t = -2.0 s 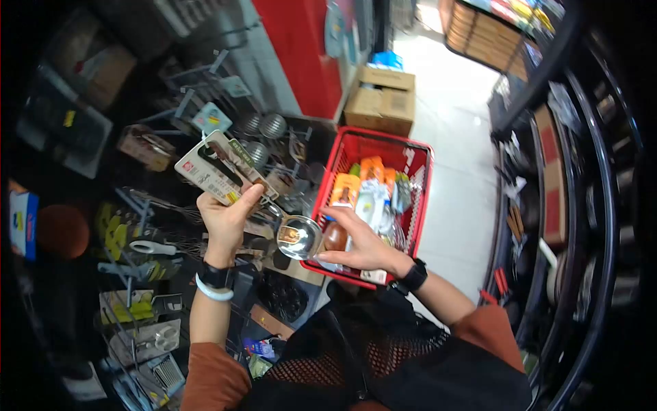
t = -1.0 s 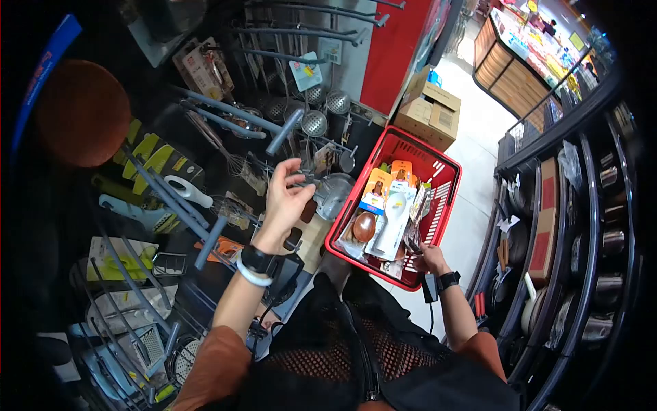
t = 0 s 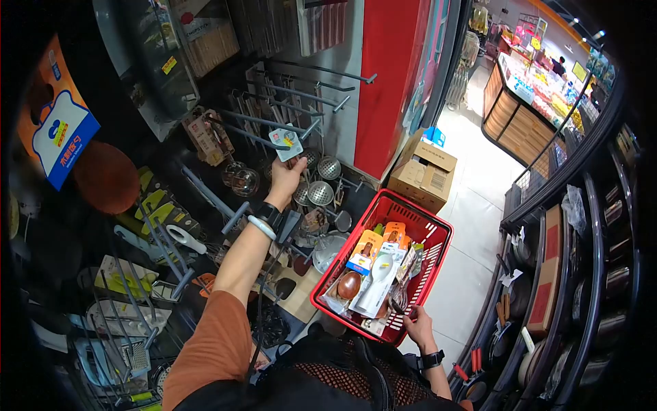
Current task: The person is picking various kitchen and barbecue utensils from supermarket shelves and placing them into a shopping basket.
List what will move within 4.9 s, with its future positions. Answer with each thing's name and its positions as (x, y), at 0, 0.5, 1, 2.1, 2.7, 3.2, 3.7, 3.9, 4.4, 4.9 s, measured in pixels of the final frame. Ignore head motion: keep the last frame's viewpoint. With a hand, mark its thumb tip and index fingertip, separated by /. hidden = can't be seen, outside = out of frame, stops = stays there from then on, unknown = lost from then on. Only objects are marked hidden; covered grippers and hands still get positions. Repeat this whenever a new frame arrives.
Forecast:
bunch of perforated steel skimmers with a blue tag: (304, 167) (302, 187) (316, 189) (405, 283) (403, 277) (398, 281) stops
black-handled spatula on a card: (269, 277) (269, 277) (269, 277) (269, 277) (269, 277) (269, 277) (269, 277) (266, 280) (266, 283) (277, 308)
left hand: (305, 157)/(300, 157) (307, 175)/(298, 175) (323, 194)/(311, 192) (354, 293)/(358, 281) (343, 301)/(347, 291) (313, 291)/(317, 279) (241, 263)/(240, 260) (245, 277)/(239, 270) (249, 279)/(244, 277) (259, 291)/(256, 288)
right hand: (405, 315)/(413, 304) (397, 317)/(402, 309) (389, 306)/(395, 296) (390, 291)/(391, 299) (387, 286)/(393, 290) (395, 295)/(397, 294) (385, 302)/(389, 302) (394, 308)/(394, 306) (396, 312)/(393, 308) (391, 305)/(394, 291)

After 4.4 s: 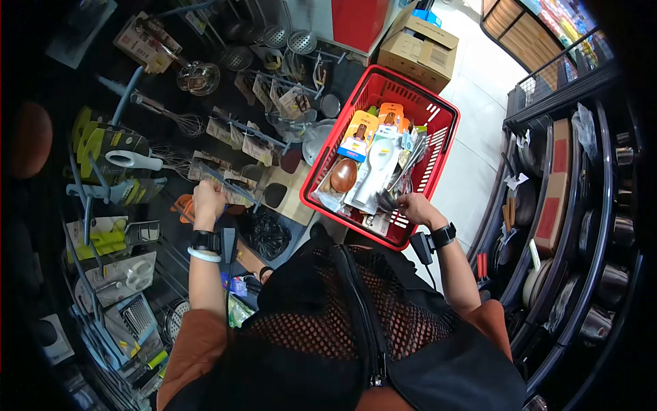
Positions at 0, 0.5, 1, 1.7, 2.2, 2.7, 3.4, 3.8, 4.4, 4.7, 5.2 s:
bunch of perforated steel skimmers with a blue tag: (402, 177) (403, 173) (410, 164) stops
black-handled spatula on a card: (246, 189) (261, 216) (261, 220) (256, 204) (267, 208) (326, 187) (384, 154) stops
left hand: (225, 189)/(220, 188) (236, 200)/(234, 197) (232, 196)/(233, 192) (244, 202)/(241, 190) (261, 211)/(255, 200) (279, 237)/(264, 209) (342, 199)/(350, 193) (352, 195)/(357, 194) (335, 195)/(335, 183) (323, 211)/(321, 197) (304, 230)/(300, 215)
right hand: (401, 207)/(397, 202) (394, 198)/(397, 181) (289, 211)/(284, 191) (253, 197)/(254, 182) (265, 213)/(265, 196) (340, 171)/(339, 158) (369, 171)/(388, 166) (370, 189)/(380, 179) (345, 162)/(345, 147) (296, 124)/(313, 96) (290, 105)/(310, 96)

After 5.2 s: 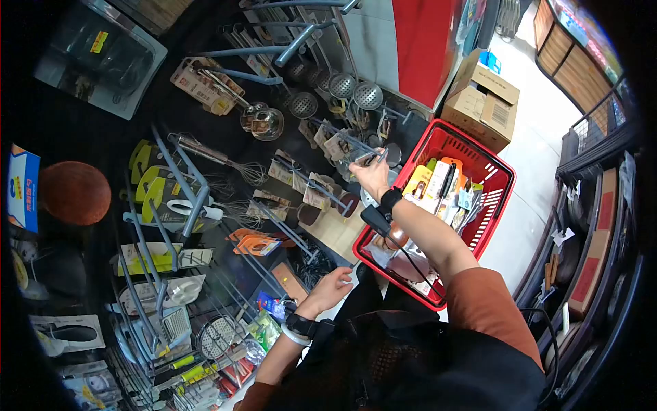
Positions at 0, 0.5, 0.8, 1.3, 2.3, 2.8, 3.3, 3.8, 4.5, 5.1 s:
wire mesh strainer on a card: (361, 167) (398, 196) (430, 222) (428, 221) (412, 207) (411, 206) (405, 211) stops
left hand: (350, 284)/(349, 269) (361, 272)/(362, 244) (358, 260)/(365, 231) (396, 260)/(407, 249) (376, 248)/(378, 241) (376, 258)/(382, 246) (331, 236)/(333, 224) (334, 243)/(331, 228) (333, 246)/(332, 234) (335, 241)/(333, 233)
right hand: (353, 161)/(372, 152) (417, 185)/(425, 174) (482, 197)/(462, 188) (404, 267)/(403, 257) (402, 258)/(408, 241) (411, 260)/(413, 251) (430, 303)/(437, 283) outside (402, 158)/(406, 143) (374, 120)/(377, 118)

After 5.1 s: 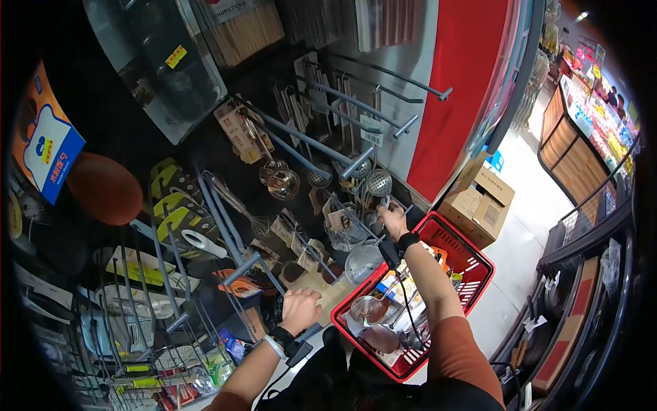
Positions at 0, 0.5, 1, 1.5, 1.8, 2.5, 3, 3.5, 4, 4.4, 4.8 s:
flat fine-mesh skimmer on a white card: (384, 214) (391, 220) (394, 224) (414, 235) (442, 266) (428, 289) (391, 292) (394, 283) (392, 290) (389, 287) (439, 330)
left hand: (319, 304)/(318, 297) (319, 304)/(319, 298) (320, 304)/(319, 298) (320, 304)/(320, 296) (344, 304)/(345, 285) (365, 325)/(369, 304) (364, 322)/(367, 322) (360, 314)/(354, 302) (362, 319)/(365, 310) (351, 319)/(356, 305) (392, 356)/(401, 339)
right hand: (378, 203)/(381, 201) (388, 207)/(389, 210) (391, 207)/(392, 211) (454, 237)/(448, 233) (505, 293)/(497, 278) (494, 314)/(478, 294) (401, 330)/(408, 321) (404, 348)/(412, 340) (396, 376)/(409, 368) (402, 373)/(408, 368) (471, 371)/(488, 353)

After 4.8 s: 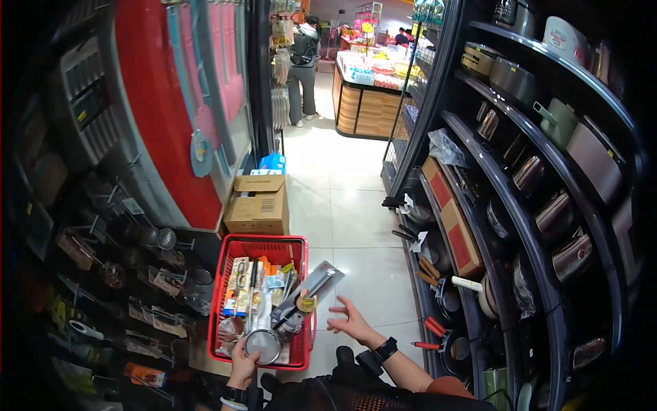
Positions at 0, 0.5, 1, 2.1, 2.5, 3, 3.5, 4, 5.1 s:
wire mesh strainer on a card: (235, 301) (235, 301) (235, 301) (235, 301) (235, 301) (235, 301) (232, 303) (233, 290) (199, 292)
flat fine-mesh skimmer on a white card: (291, 310) (299, 300) (229, 255) (195, 261) (193, 257) (194, 265) stops
left hand: (258, 351)/(253, 334) (268, 347)/(258, 334) (250, 352)/(235, 344) (190, 254)/(185, 255) (185, 254)/(184, 253) (190, 265)/(179, 268) (229, 339)/(219, 340) (225, 328)/(218, 321) (195, 292)/(184, 287)
right hand: (330, 317)/(338, 295) (329, 267)/(324, 264) (241, 250)/(241, 240) (196, 258)/(188, 237) (195, 256)/(185, 233) (189, 257)/(183, 237) (245, 273)/(232, 270) (255, 277)/(255, 276) (200, 286)/(197, 283)

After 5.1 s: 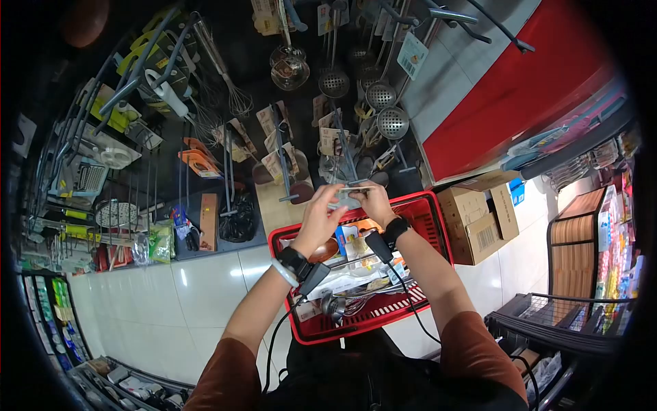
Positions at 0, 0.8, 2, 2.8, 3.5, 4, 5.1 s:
black-handled spatula on a card: (347, 263) (347, 263) (359, 256) (353, 261) (258, 248) (250, 245) (267, 217)
wire mesh strainer on a card: (346, 200) (342, 185) (340, 168) stops
left hand: (343, 204)/(342, 184) (336, 174)/(337, 175) (305, 260)/(305, 246) (310, 329)/(312, 317) (247, 316)/(199, 294) (211, 247)/(210, 245) (230, 194)/(229, 192)
right hand: (354, 192)/(355, 186) (346, 187)/(355, 188) (390, 267)/(390, 263) (395, 261)/(386, 259) (250, 278)/(239, 273) (231, 261)/(235, 243) (248, 195)/(255, 203)

